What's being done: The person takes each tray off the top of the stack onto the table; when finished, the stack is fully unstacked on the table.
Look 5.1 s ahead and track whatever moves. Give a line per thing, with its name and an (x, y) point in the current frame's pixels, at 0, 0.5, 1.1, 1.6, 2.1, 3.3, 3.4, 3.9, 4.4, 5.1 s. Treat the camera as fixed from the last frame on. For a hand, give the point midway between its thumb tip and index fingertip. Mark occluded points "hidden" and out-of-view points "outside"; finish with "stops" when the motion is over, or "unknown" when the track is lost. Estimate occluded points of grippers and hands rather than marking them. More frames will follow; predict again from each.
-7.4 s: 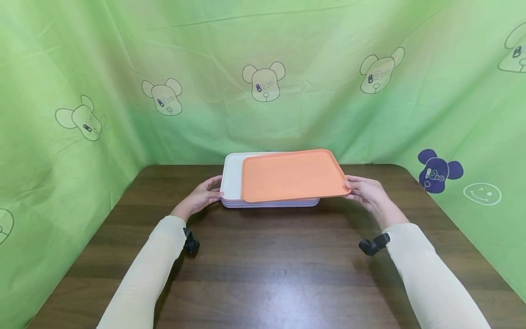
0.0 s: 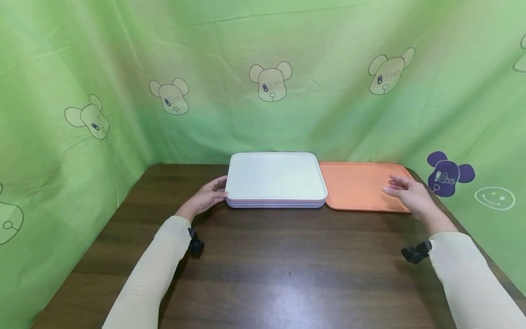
white tray: (275, 175) (275, 175) (275, 175) (275, 175) (276, 176) (278, 174) (278, 174) (281, 174) (289, 176) (297, 183)
right hand: (400, 180) (363, 178) (339, 183) (335, 187) (337, 187) (342, 182) (342, 183) (343, 183) (354, 186) (367, 194)

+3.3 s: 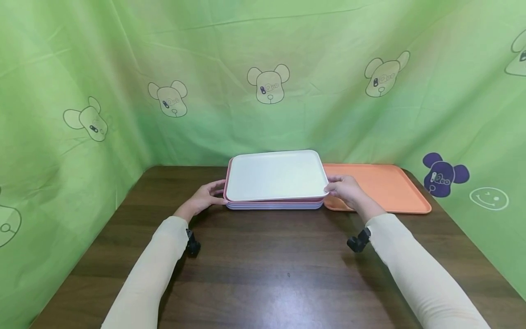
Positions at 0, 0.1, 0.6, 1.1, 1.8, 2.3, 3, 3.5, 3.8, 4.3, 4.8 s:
white tray: (276, 175) (276, 176) (279, 175) (287, 177) (295, 184) (296, 200) (288, 234) (285, 246) (285, 249) (282, 251) (281, 246)
right hand: (339, 184) (339, 184) (341, 184) (351, 187) (364, 195) (369, 210) (364, 239) (362, 251) (361, 257) (359, 262) (360, 262)

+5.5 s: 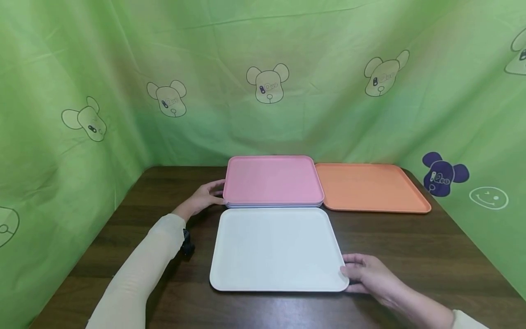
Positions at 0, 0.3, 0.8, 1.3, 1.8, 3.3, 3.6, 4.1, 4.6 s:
right hand: (355, 265) (354, 268) (354, 266) (355, 254) (352, 222) (333, 182) stops

